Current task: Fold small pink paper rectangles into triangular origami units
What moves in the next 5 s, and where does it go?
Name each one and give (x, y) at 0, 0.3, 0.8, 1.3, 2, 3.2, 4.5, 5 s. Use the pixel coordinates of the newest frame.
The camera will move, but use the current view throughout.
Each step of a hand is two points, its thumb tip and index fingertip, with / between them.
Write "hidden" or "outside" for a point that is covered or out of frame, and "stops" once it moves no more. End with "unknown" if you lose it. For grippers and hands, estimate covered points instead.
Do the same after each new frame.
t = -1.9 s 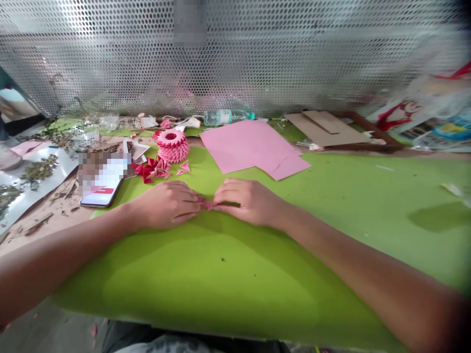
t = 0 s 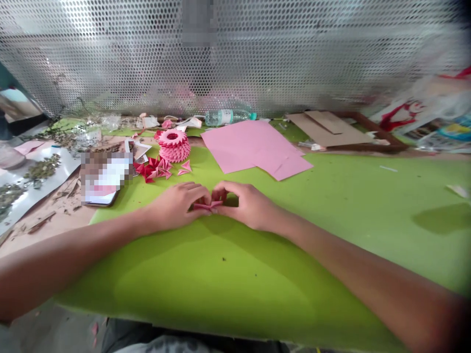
small pink folded paper piece: (208, 206) (207, 208) (210, 211) (210, 204) (210, 190) (205, 209) (212, 188) (213, 205)
left hand: (208, 211)/(206, 206) (206, 202)/(206, 200) (206, 215)/(214, 215) (214, 211)/(210, 196) (208, 193)/(200, 208) (205, 203)/(203, 215) (208, 195)/(203, 179) (210, 200)/(201, 205)
right hand: (210, 208)/(212, 204) (209, 204)/(210, 207) (215, 208)/(215, 209) (211, 209)/(213, 207) (206, 201)/(204, 214) (206, 203)/(215, 210) (211, 194)/(211, 178) (209, 197)/(205, 195)

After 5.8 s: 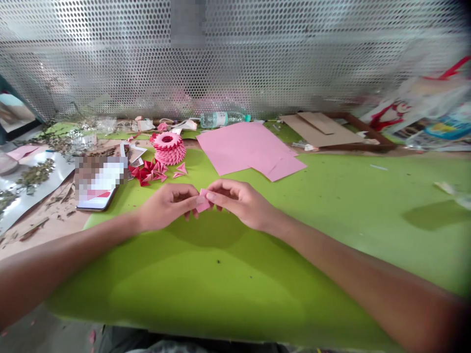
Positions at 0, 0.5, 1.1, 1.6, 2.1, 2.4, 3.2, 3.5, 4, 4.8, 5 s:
small pink folded paper piece: (204, 201) (201, 196) (201, 195) (198, 199) (199, 199) (205, 189) (197, 181) (194, 181) (192, 177) (205, 200) (203, 198)
stack of pink paper sheets: (247, 149) (247, 149) (247, 149) (247, 149) (247, 149) (247, 149) (247, 149) (242, 185) (239, 167) (246, 166) (246, 166)
left hand: (207, 201)/(201, 214) (206, 197)/(199, 197) (197, 192)/(195, 192) (195, 196)/(196, 196) (199, 198)/(196, 198) (206, 194)/(199, 197) (203, 189)/(191, 206) (200, 188)/(187, 205) (198, 185)/(188, 200) (210, 204)/(200, 218) (210, 205)/(199, 216)
right hand: (204, 197)/(204, 199) (206, 200)/(204, 206) (212, 198)/(205, 196) (206, 208)/(203, 204) (201, 208)/(202, 196) (203, 199)/(209, 184) (222, 181)/(217, 191) (247, 234)/(224, 183) (234, 185)/(235, 158) (203, 199)/(211, 213) (203, 199)/(210, 212)

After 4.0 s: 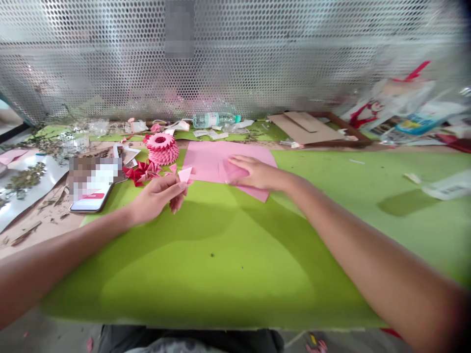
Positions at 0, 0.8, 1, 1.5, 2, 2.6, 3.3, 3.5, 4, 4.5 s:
small pink folded paper piece: (185, 176) (198, 197) (196, 196) (198, 198) (198, 197) (190, 193) (192, 191) (191, 193) (191, 193) (197, 190)
left hand: (191, 183)/(182, 198) (203, 201)/(194, 215) (202, 202)/(193, 213) (195, 195)/(193, 209) (192, 198)/(188, 198) (194, 197)/(186, 213) (192, 192)/(188, 209) (192, 194)/(189, 209) (192, 196)/(188, 211) (197, 197)/(196, 187)
right hand: (226, 182)/(227, 157) (196, 196)/(204, 210) (196, 196)/(203, 209) (198, 199)/(206, 210) (202, 201)/(202, 208) (197, 191)/(204, 191) (201, 187)/(200, 194) (200, 190)/(201, 202) (196, 193)/(197, 199) (199, 186)/(203, 195)

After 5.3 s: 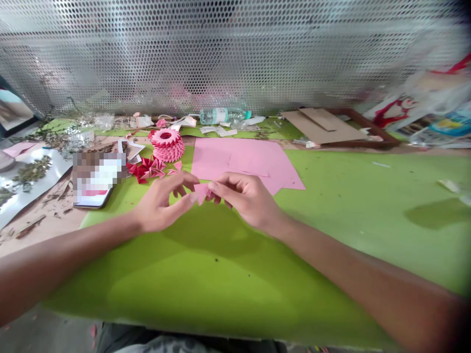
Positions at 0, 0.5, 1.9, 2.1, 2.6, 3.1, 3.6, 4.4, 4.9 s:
small pink folded paper piece: (202, 192) (201, 196) (201, 202) (208, 194) (208, 197) (207, 196) (209, 194) (208, 194) (205, 197)
left hand: (196, 195)/(201, 194) (204, 194)/(198, 210) (200, 195)/(197, 214) (197, 203)/(203, 192) (201, 200)/(200, 198) (203, 197)/(203, 188) (200, 197)/(198, 205) (198, 194)/(193, 194) (193, 195)/(192, 197)
right hand: (207, 186)/(207, 196) (200, 197)/(204, 208) (199, 204)/(201, 212) (203, 195)/(207, 206) (203, 197)/(204, 208) (202, 202)/(208, 213) (204, 198)/(203, 208) (199, 199)/(210, 211) (201, 202)/(211, 212)

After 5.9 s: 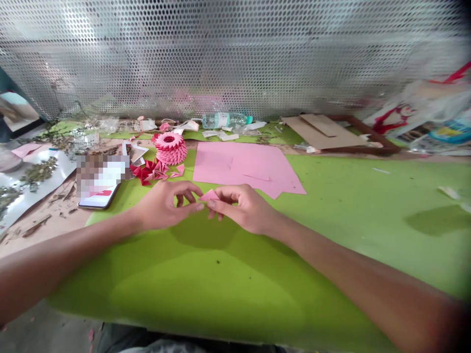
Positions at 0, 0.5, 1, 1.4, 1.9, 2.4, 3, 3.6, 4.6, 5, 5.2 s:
left hand: (203, 204)/(203, 202) (206, 199)/(199, 213) (203, 191)/(195, 208) (204, 191)/(195, 209) (199, 191)/(194, 205) (198, 192)/(194, 208) (200, 195)/(199, 200) (203, 193)/(197, 205) (207, 201)/(202, 211) (201, 202)/(195, 212) (201, 203)/(194, 211)
right hand: (204, 203)/(210, 214) (203, 206)/(210, 218) (209, 205)/(202, 202) (208, 202)/(204, 199) (208, 193)/(204, 179) (207, 200)/(206, 198) (205, 196)/(211, 190) (203, 198)/(206, 209) (203, 202)/(203, 213) (206, 202)/(210, 216) (204, 202)/(213, 214)

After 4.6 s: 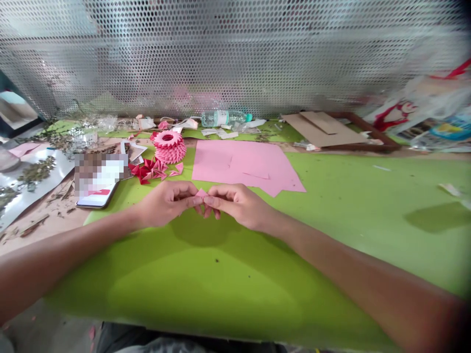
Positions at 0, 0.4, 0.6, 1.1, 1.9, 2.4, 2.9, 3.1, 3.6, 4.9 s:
small pink folded paper piece: (202, 196) (200, 198) (200, 198) (203, 200) (203, 198) (205, 204) (202, 203) (204, 200) (157, 156) hidden
left hand: (206, 200)/(201, 210) (200, 201)/(193, 211) (199, 201)/(193, 210) (202, 199)/(189, 212) (203, 200)/(192, 214) (205, 204)/(194, 218) (202, 202)/(191, 216) (202, 198)/(191, 213) (160, 159)/(154, 165) (179, 177)/(178, 180)
right hand: (201, 201)/(201, 212) (204, 200)/(208, 215) (203, 201)/(211, 213) (203, 197)/(206, 210) (202, 200)/(209, 211) (203, 198)/(208, 211) (201, 201)/(206, 212) (200, 202)/(206, 212) (232, 171)/(236, 156) (243, 162)/(247, 148)

